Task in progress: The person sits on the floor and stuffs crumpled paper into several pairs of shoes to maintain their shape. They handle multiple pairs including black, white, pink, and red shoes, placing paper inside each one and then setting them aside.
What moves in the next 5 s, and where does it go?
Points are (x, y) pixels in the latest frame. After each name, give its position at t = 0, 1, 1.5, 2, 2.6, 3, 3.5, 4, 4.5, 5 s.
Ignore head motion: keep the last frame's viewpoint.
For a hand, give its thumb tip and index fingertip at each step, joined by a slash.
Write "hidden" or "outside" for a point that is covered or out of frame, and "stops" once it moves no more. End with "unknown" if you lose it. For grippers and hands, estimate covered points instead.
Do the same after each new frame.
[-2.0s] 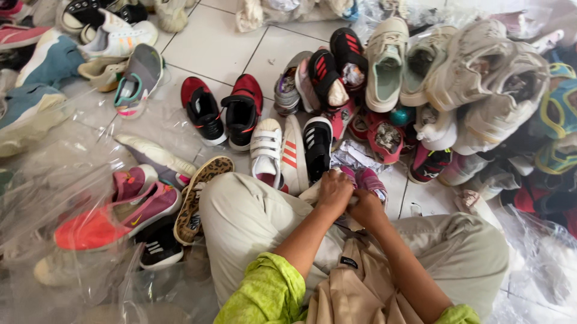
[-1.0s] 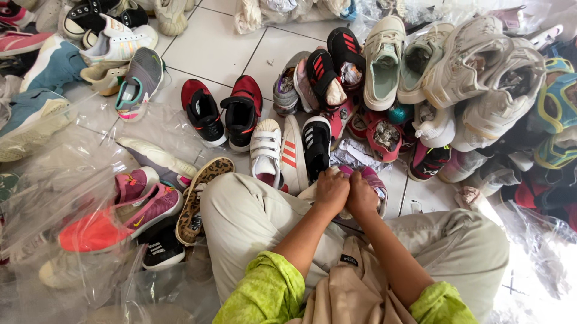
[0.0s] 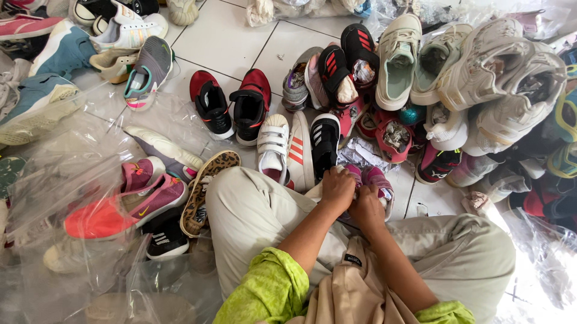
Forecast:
pink velcro child's sneaker: (353, 177) (354, 177) (353, 175) (354, 177) (353, 176) (354, 176) (353, 183) (348, 193) stops
cream paper stuffing wad: (316, 191) (316, 191) (316, 191) (316, 192) (316, 193) (318, 192) (314, 195) (342, 165) (334, 176) (341, 168)
left hand: (353, 186)/(350, 185) (350, 187)/(350, 179) (351, 183)/(350, 181) (350, 182)/(351, 180) (351, 181)/(351, 180) (353, 178)/(352, 179) (345, 182)/(345, 175) (340, 172)/(344, 156) (337, 164)/(337, 152) (344, 170)/(343, 159)
right hand: (352, 203)/(358, 196) (352, 200)/(359, 182) (361, 190)/(362, 189) (353, 195)/(362, 187) (354, 195)/(362, 187) (354, 194)/(365, 186) (352, 195)/(362, 183) (367, 201)/(379, 187) (348, 205)/(369, 195) (356, 205)/(372, 193)

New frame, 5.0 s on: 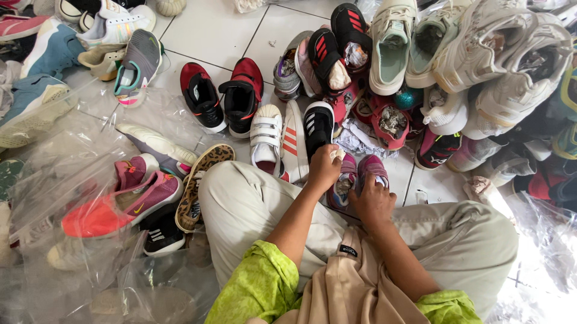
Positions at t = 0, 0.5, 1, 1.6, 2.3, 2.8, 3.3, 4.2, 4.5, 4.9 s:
pink velcro child's sneaker: (343, 180) (343, 180) (343, 180) (343, 180) (346, 179) (352, 186) (352, 186) (366, 170) stops
pink velcro child's sneaker: (373, 174) (374, 174) (373, 173) (373, 172) (375, 175) (382, 179) (383, 182) (400, 167) stops
black shoe with white stripes: (318, 127) (319, 126) (319, 126) (329, 123) (342, 131) (344, 132) (344, 131) (345, 137) stops
left hand: (339, 158)/(338, 147) (323, 143)/(314, 131) (324, 136)/(317, 123) (322, 137)/(317, 125) (345, 152)/(338, 136) (344, 155)/(340, 140) (345, 160)/(342, 140) (352, 165)/(347, 148) (353, 177)/(349, 156) (353, 179)/(349, 160)
right hand: (352, 193)/(369, 180) (352, 192)/(369, 177) (350, 192)/(370, 176) (351, 190)/(370, 174) (342, 198)/(363, 179) (368, 196)/(377, 181) (351, 221)/(356, 208) (359, 204)/(369, 193) stops

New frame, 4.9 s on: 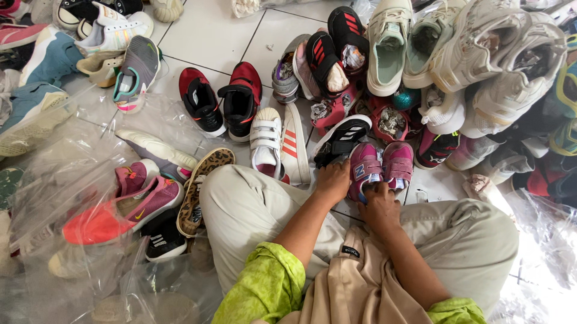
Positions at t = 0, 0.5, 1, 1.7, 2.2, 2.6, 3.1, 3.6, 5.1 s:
pink velcro child's sneaker: (365, 169) (365, 170) (364, 170) (370, 175) (363, 135) (333, 44) (331, 43) (330, 43) (333, 48)
pink velcro child's sneaker: (398, 165) (397, 166) (396, 166) (401, 168) (403, 128) (373, 28) (366, 28) (365, 28) (367, 47)
black shoe with white stripes: (343, 140) (343, 140) (343, 140) (339, 137) (331, 137) (340, 129) (342, 124) (343, 125) (342, 134)
left hand: (351, 180)/(347, 161) (351, 181)/(347, 160) (350, 181)/(347, 161) (351, 180)/(345, 177) (344, 161)/(343, 164) (340, 161)/(329, 138) (341, 162)/(329, 138) (340, 162)/(330, 139) (332, 156)/(318, 136)
right hand: (358, 206)/(367, 197) (358, 206)/(367, 196) (358, 206)/(367, 196) (362, 200)/(373, 197) (354, 173)/(370, 173) (330, 89)/(346, 84) (328, 73)/(348, 64) (329, 81)/(341, 53) (342, 86)/(355, 67)

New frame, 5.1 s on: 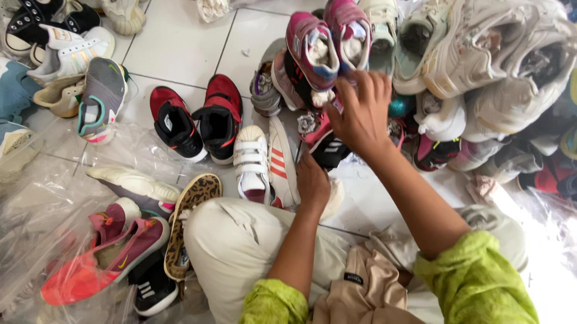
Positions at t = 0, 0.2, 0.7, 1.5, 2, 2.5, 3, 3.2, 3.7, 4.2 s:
black shoe with white stripes: (331, 150) (340, 150) (354, 177) (376, 193) (387, 197) stops
white sneaker with red stripes: (281, 162) (281, 162) (281, 162) (281, 162) (303, 165) (322, 182) (322, 174) (320, 176) (301, 168) (301, 162)
white velcro sneaker: (251, 163) (251, 163) (251, 163) (274, 166) (266, 172) (270, 179) (267, 207) stops
cream paper stuffing wad: (334, 195) (334, 195) (334, 195) (334, 195) (334, 195) (334, 195) (334, 195) (334, 195) (334, 195) (356, 198)
left hand: (323, 169)/(306, 149) (324, 166)/(316, 158) (304, 169)/(297, 164) (289, 179)/(280, 175) (290, 177)/(286, 174) (293, 178)/(289, 173) (318, 180)/(292, 169) (319, 186)/(294, 169) (296, 179)/(282, 173) (294, 155)/(282, 153)
right hand: (325, 102)/(337, 81) (350, 172)/(360, 156) (362, 196)/(373, 186) (398, 190)/(394, 177) (302, 190)/(313, 177) (353, 200)/(349, 180) (326, 203)/(332, 184) (327, 209)/(330, 185) (319, 215)/(317, 185) (336, 201)/(333, 189)

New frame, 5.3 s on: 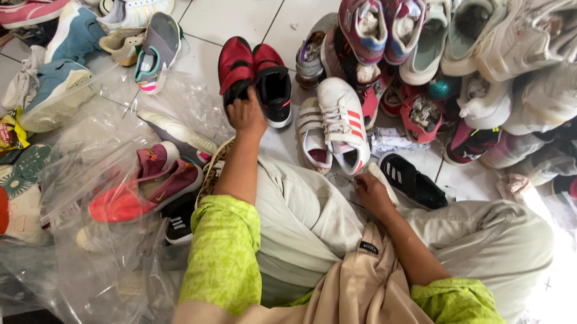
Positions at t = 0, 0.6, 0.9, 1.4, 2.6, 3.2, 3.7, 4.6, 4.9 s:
red and black sneaker: (236, 74) (238, 80) (243, 79) (251, 94) (360, 156) (366, 152) (368, 151) (348, 145) (351, 144)
red and black sneaker: (272, 84) (273, 83) (274, 86) (289, 81) (415, 157) (417, 153) (416, 153) (395, 157) (393, 164)
cream paper stuffing wad: (382, 182) (382, 183) (382, 183) (371, 172) hidden hidden hidden hidden hidden
left hand: (262, 115)/(250, 90) (275, 120)/(260, 104) (275, 110)/(260, 104) (285, 107)/(265, 117) (404, 214)/(391, 195) (372, 180)/(376, 168) (371, 194)/(379, 170) (350, 172)/(350, 156) (360, 179)/(363, 159)
right hand: (358, 186)/(355, 176) (355, 188)/(354, 179) (357, 188)/(354, 178) (361, 183)/(356, 174) (399, 184)/(423, 170) (405, 189)/(431, 166) (405, 183)/(437, 152) (401, 184)/(407, 171) (435, 176)/(427, 165)

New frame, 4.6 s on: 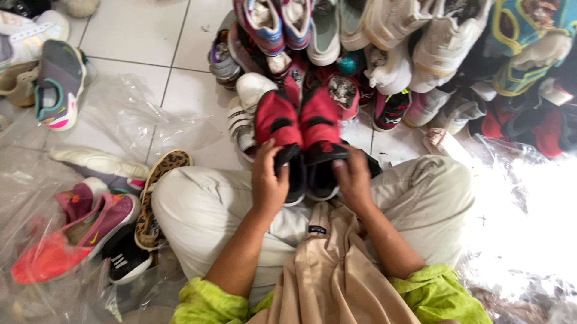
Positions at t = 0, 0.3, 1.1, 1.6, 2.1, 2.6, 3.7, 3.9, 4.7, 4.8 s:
black shoe with white stripes: (370, 164) (370, 164) (382, 131) (414, 139) (308, 139) (199, 105) (208, 135) stops
red and black sneaker: (278, 137) (280, 135) (295, 136) (315, 144) (300, 172) (315, 149) (315, 149) (315, 149) (314, 138) (316, 136)
red and black sneaker: (322, 138) (321, 145) (337, 127) (350, 135) (347, 113) (372, 120) (366, 134) (364, 133) stops
left hand: (285, 162)/(280, 147) (296, 166)/(293, 147) (303, 167)/(299, 159) (317, 164)/(319, 153) (276, 168)/(285, 137) (198, 133)/(170, 102) (210, 133)/(196, 132) (213, 134)/(196, 131) (329, 172)/(325, 147) (331, 182)/(333, 156)
right hand: (337, 162)/(339, 148) (370, 146)/(362, 137) (400, 145)/(399, 140) (442, 145)/(443, 136) (339, 155)/(339, 143) (349, 159)/(357, 147) (342, 172)/(343, 159) (326, 182)/(329, 154) (339, 172)/(334, 155) (340, 172)/(336, 155)

